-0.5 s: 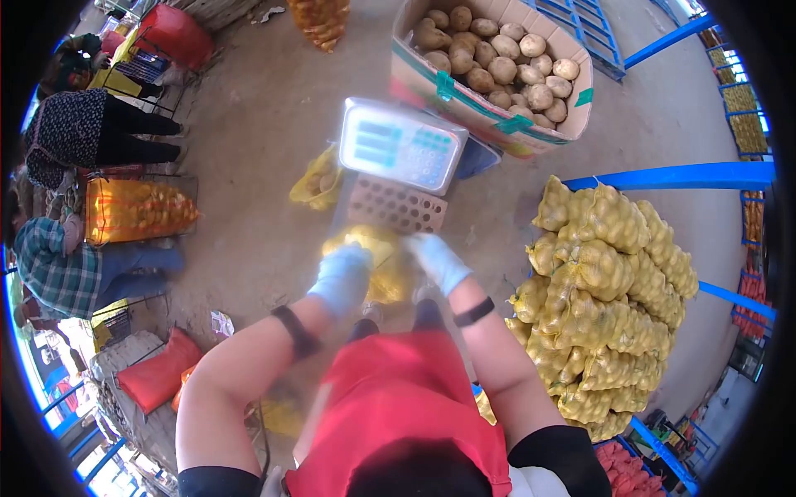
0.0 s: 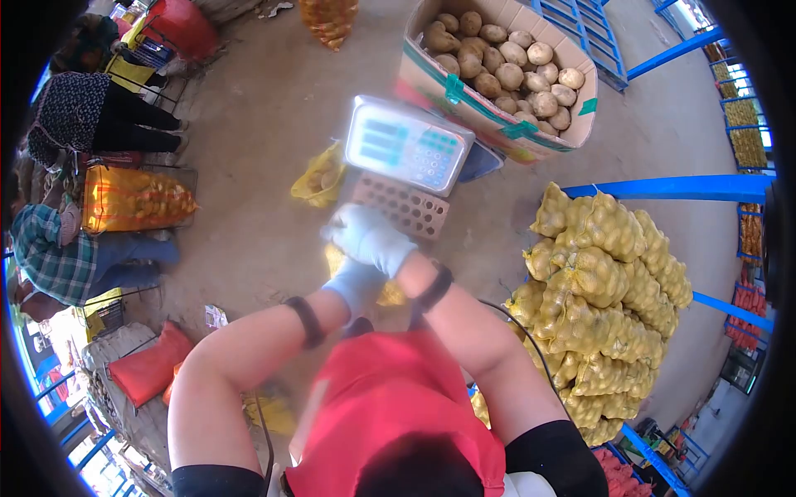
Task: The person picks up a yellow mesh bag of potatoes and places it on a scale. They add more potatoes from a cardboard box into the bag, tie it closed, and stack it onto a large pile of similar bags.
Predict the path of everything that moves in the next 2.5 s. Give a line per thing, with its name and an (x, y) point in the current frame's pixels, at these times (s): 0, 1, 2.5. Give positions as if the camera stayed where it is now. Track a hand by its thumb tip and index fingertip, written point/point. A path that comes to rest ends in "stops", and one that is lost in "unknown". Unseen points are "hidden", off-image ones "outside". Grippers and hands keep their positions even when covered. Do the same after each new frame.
yellow mesh bag of potatoes: (367, 272) (369, 266) (375, 254)
left hand: (377, 261)/(382, 250) (369, 257)/(373, 251) (370, 272)/(362, 258)
right hand: (333, 230)/(341, 226) (342, 230)/(353, 222) (384, 250)/(376, 250)

